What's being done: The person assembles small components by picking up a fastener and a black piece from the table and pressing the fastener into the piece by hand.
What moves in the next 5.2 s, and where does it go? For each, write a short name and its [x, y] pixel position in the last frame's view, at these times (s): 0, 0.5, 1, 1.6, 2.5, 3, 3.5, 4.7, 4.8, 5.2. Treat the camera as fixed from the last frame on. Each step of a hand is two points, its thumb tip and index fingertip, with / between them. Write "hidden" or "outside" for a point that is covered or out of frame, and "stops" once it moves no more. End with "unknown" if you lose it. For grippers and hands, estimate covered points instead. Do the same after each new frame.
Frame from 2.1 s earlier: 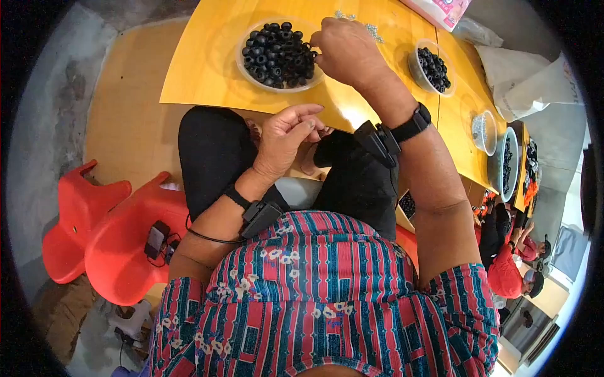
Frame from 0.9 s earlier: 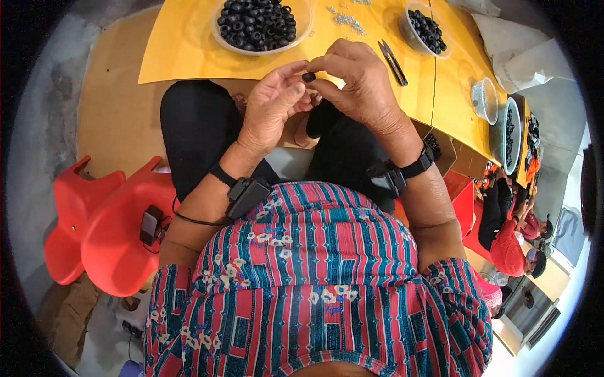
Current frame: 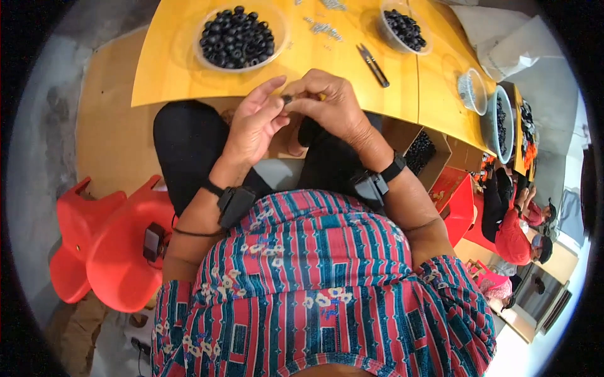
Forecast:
round black hollow plastic piece: [286, 99] [292, 107] [295, 110] [291, 99] [289, 98] [287, 93] [289, 96] [295, 98] [294, 100] [295, 103]
small silver metal fastener: hidden hidden hidden [313, 58] [312, 59] [297, 82] [293, 95] [297, 97] [296, 99] [296, 102]
left hand: [278, 99]/[281, 79] [284, 109]/[290, 88] [288, 109]/[291, 90] [282, 101]/[286, 81] [281, 100]/[282, 81] [285, 98]/[280, 79] [292, 104]/[285, 80] [292, 104]/[285, 75] [289, 106]/[285, 80] [288, 106]/[290, 80]
right hand: [292, 107]/[291, 95] [336, 55]/[337, 46] [303, 49]/[301, 44] [318, 59]/[320, 55] [315, 60]/[319, 56] [306, 83]/[300, 79] [301, 95]/[296, 80] [300, 106]/[294, 93] [301, 108]/[293, 95] [306, 111]/[293, 95]

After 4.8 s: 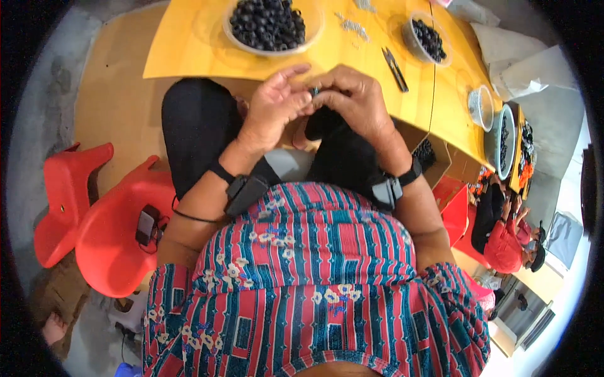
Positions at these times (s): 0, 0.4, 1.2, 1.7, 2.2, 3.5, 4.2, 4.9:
round black hollow plastic piece: [313, 91] [314, 95] [337, 108] [333, 102] [330, 99] [336, 106] stops
small silver metal fastener: [315, 90] [315, 94] [338, 107] [334, 101] [332, 98] hidden hidden hidden
left hand: [308, 96]/[307, 71] [308, 96]/[312, 71] [328, 109]/[330, 84] [327, 105]/[331, 79] [323, 100]/[319, 69] [330, 108]/[328, 74] [326, 105]/[324, 75] [325, 103]/[323, 74]
right hand: [320, 100]/[313, 86] [326, 104]/[316, 87] [309, 61]/[299, 54] [348, 21]/[337, 19] [319, 38]/[310, 39] [280, 34]/[272, 22] [269, 50]/[260, 36] [273, 50]/[264, 43]

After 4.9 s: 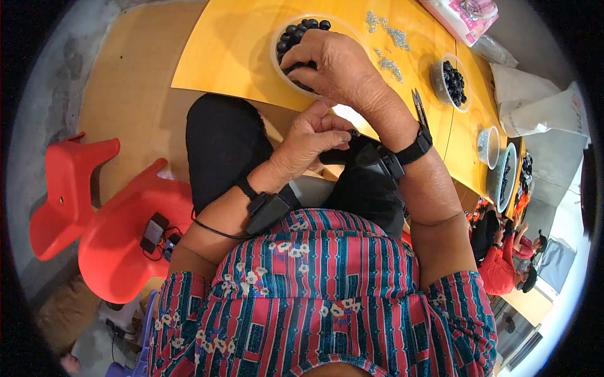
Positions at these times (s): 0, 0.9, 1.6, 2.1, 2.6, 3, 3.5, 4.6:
round black hollow plastic piece: [354, 135] [340, 135] [327, 112] [342, 95] [347, 88] [348, 88] [351, 86] [350, 91]
small silver metal fastener: hidden [341, 134] [328, 113] [343, 95] [349, 88] hidden hidden hidden
small black plastic plug: hidden [375, 71] [372, 95] [379, 97] [369, 92] [363, 91] stops
left hand: [345, 135]/[344, 103] [337, 138]/[338, 103] [324, 115]/[327, 79] [336, 98]/[342, 61] [341, 96]/[344, 57] [343, 97]/[345, 67] [339, 87]/[347, 78] [341, 93]/[347, 78]
right hand: [300, 74]/[292, 65] [387, 72]/[370, 66] [383, 103]/[376, 93] [391, 101]/[384, 94] [375, 97]/[371, 84] [371, 97]/[368, 84] stops

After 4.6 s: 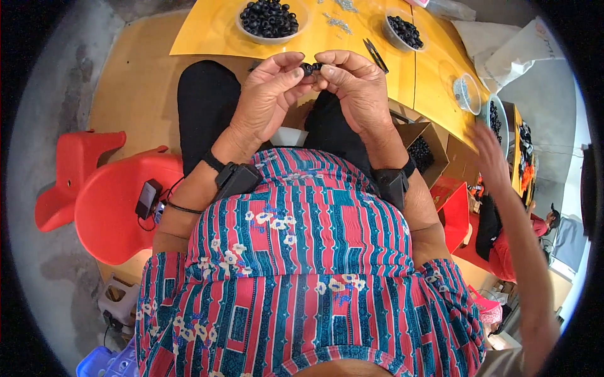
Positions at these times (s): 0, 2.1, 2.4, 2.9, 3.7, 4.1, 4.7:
left hand: [297, 71]/[302, 58] [302, 74]/[303, 61] [304, 75]/[304, 63] [306, 77]/[307, 62] [306, 76]/[308, 61] [309, 78]/[309, 62] [310, 79]/[310, 62]

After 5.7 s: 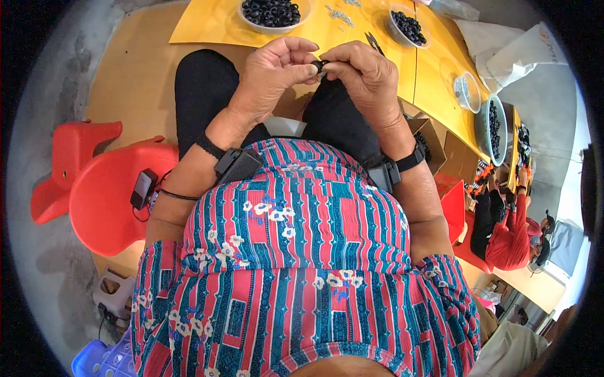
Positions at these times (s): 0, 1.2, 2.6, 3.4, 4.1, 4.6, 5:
right hand: [326, 67]/[330, 58] [336, 61]/[322, 67] [331, 70]/[330, 67] [329, 61]/[326, 60] [328, 62]/[325, 60] [334, 53]/[316, 63] [331, 51]/[313, 63]

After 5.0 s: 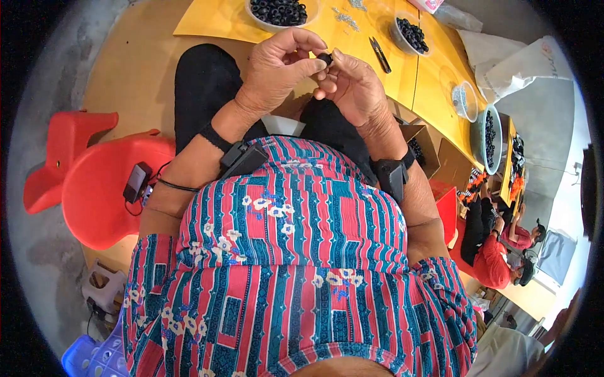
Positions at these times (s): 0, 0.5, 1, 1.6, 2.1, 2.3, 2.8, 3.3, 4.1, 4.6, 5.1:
left hand: [321, 64]/[322, 48] [323, 67]/[324, 43] [323, 60]/[338, 61] [321, 58]/[334, 55] [318, 62]/[326, 55] [320, 69]/[324, 60] [317, 64]/[320, 59] [318, 63]/[321, 62] [316, 58]/[318, 51] [315, 58]/[319, 56] [313, 58]/[321, 56]
right hand: [339, 52]/[320, 63] [333, 60]/[322, 70] [317, 68]/[312, 79] [313, 68]/[310, 78] [342, 54]/[324, 61] [343, 55]/[326, 65] [345, 54]/[331, 50] [333, 59]/[328, 50] [330, 53]/[329, 50] [335, 56]/[331, 50] [333, 60]/[330, 52]

